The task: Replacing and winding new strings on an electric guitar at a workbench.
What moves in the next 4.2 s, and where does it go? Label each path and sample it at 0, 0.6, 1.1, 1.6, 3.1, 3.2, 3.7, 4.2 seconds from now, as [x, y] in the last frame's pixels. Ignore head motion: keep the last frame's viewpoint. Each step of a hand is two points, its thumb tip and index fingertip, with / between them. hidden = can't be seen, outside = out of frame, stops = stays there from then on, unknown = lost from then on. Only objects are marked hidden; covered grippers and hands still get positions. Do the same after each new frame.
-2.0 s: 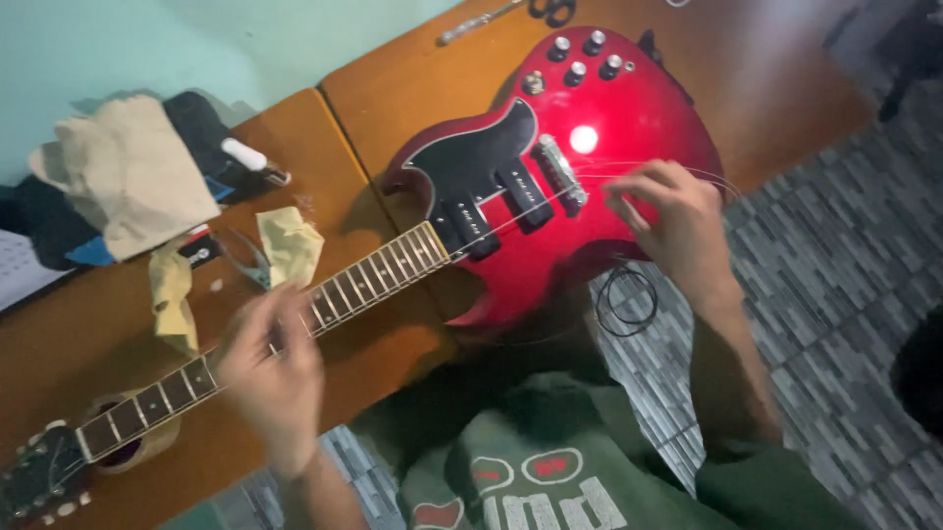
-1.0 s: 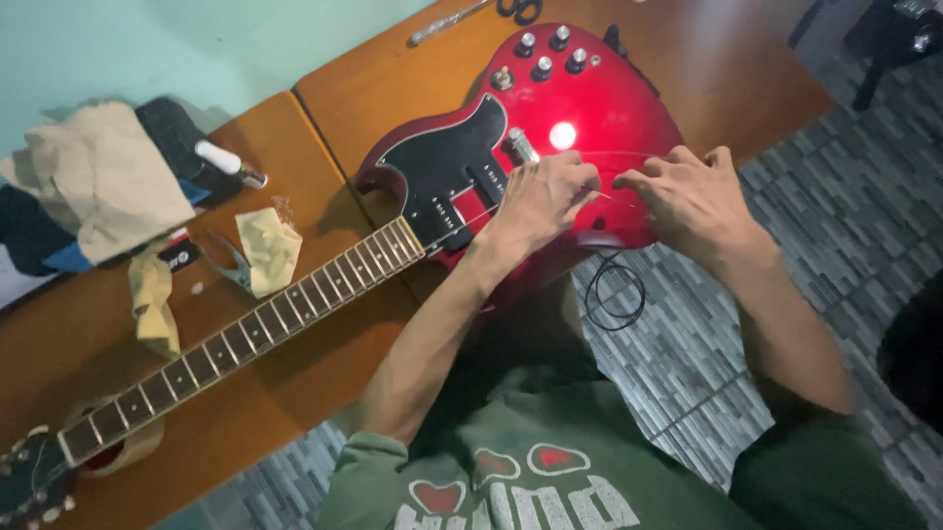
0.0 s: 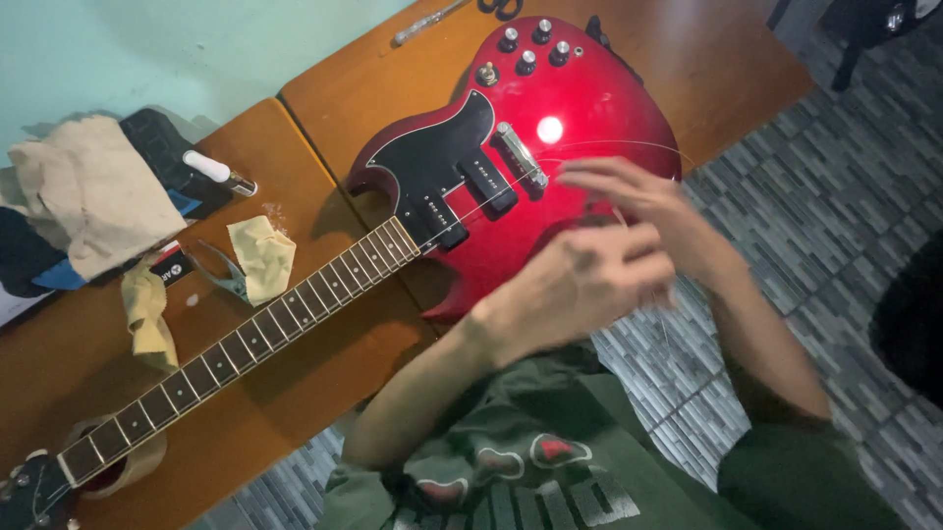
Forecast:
metal guitar string: [626, 228] [297, 341] [114, 454] outside [125, 381] [125, 393] [33, 513] [27, 499]
left hand: [664, 301]/[654, 276] [62, 500]/[99, 487] outside outside outside outside outside outside
right hand: [602, 224]/[566, 188] [486, 225]/[489, 226] [159, 402]/[157, 403] outside [46, 490]/[63, 488] [38, 506]/[57, 501] [42, 504]/[22, 510] [51, 460]/[28, 481]

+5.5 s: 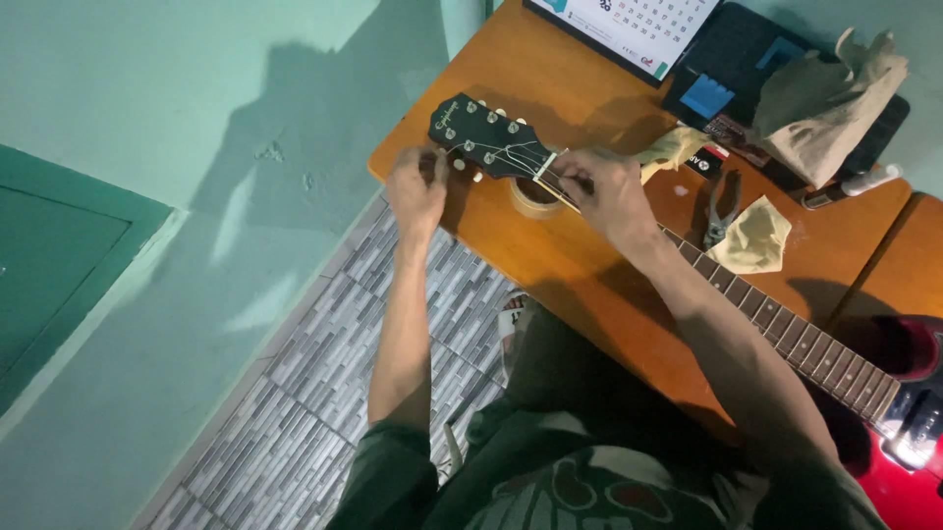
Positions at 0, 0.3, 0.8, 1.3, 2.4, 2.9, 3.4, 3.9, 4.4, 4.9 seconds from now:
metal guitar string: [523, 159] [525, 161] [529, 166] [703, 280] [708, 285] [705, 284] stops
left hand: [443, 154]/[439, 158] [453, 137]/[451, 143] [450, 155]/[456, 164] [442, 179]/[451, 166] [471, 161]/[463, 177] [457, 156]/[452, 156] [465, 172]/[457, 174] [459, 181]/[457, 190] [469, 166]/[460, 178] [447, 180]/[449, 177]
right hand: [558, 183]/[552, 169] [557, 187]/[548, 175] [577, 194]/[558, 186] [577, 192]/[558, 187] [576, 198]/[556, 187] stops

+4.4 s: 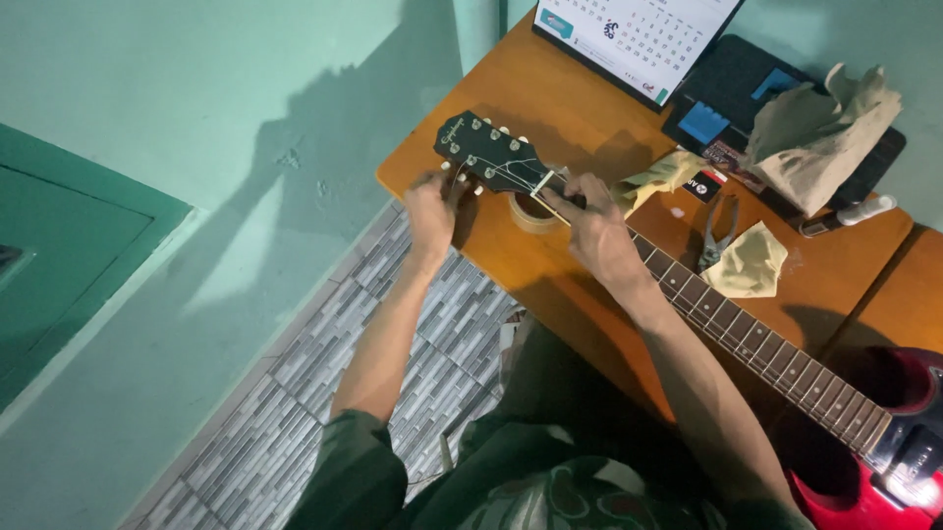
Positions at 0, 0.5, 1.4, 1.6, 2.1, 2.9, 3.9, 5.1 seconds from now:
metal guitar string: [688, 300] [687, 300] [690, 302] [691, 303] [691, 309] [701, 311] [676, 298] [841, 393]
left hand: [471, 180]/[463, 191] [451, 192]/[453, 190] [456, 186]/[458, 191] [456, 175]/[462, 183] [460, 178]/[464, 180] [456, 176]/[457, 192] [456, 177]/[451, 183] outside
right hand: [573, 215]/[545, 202] [575, 217]/[546, 203] [575, 221]/[545, 205] [576, 218]/[545, 204] [507, 205]/[502, 167] [501, 207]/[478, 159] [735, 355]/[751, 350] outside

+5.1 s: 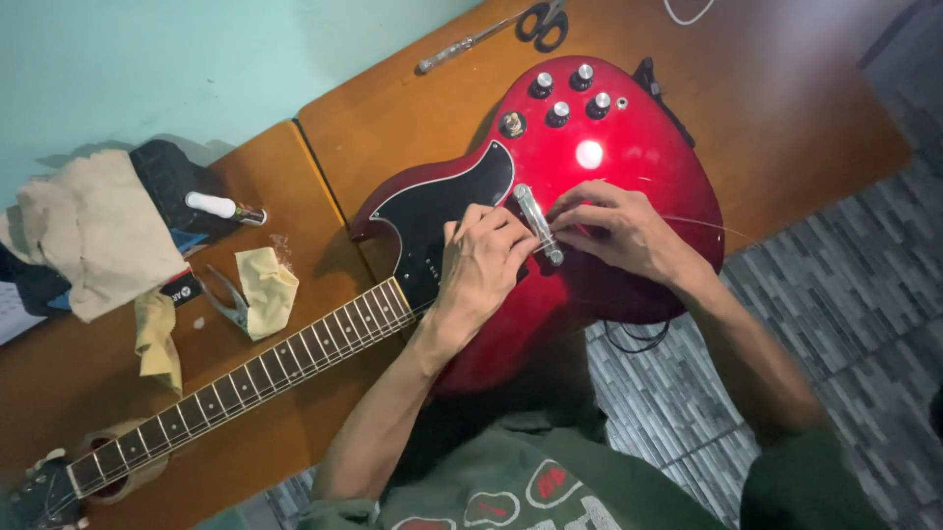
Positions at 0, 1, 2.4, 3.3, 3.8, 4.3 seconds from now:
metal guitar string: [302, 368] [292, 371] outside stops
left hand: [538, 242]/[530, 247] [475, 260]/[475, 261] [88, 519]/[87, 515] [82, 508]/[94, 507] [96, 497]/[103, 500] [98, 502]/[107, 497]
right hand: [557, 236]/[554, 228] [524, 265]/[517, 261] [115, 503]/[46, 515] [110, 501]/[47, 513] [116, 498]/[49, 508] [109, 503]/[40, 514]

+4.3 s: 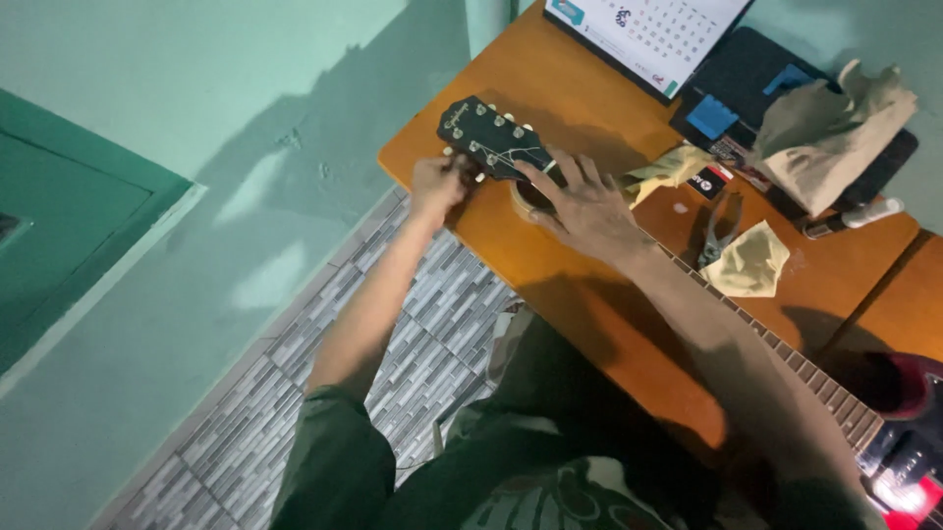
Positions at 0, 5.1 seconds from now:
metal guitar string: [501, 158] [707, 339]
right hand: [535, 210]/[521, 161] outside

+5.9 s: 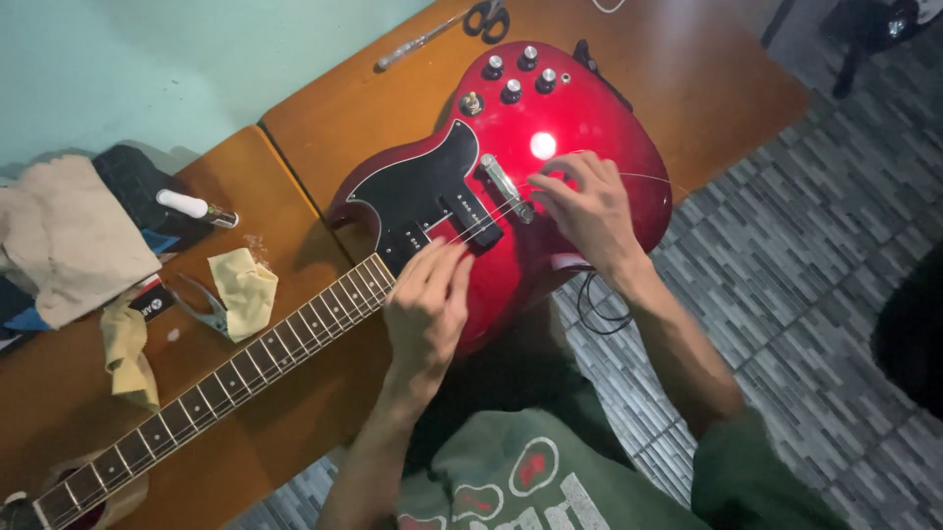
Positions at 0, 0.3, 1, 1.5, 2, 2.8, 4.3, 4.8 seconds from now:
thin metal guitar string: [641, 175] [643, 189] [500, 173] [294, 242] [162, 394] [124, 425] outside outside
left hand: [476, 262]/[466, 244] [523, 197]/[536, 151] [495, 136]/[508, 170] outside outside outside outside outside
right hand: [533, 193]/[535, 188] [529, 196]/[538, 187] [563, 167]/[539, 184] [500, 196]/[509, 197] [286, 339]/[273, 341] [416, 271]/[411, 285] outside outside

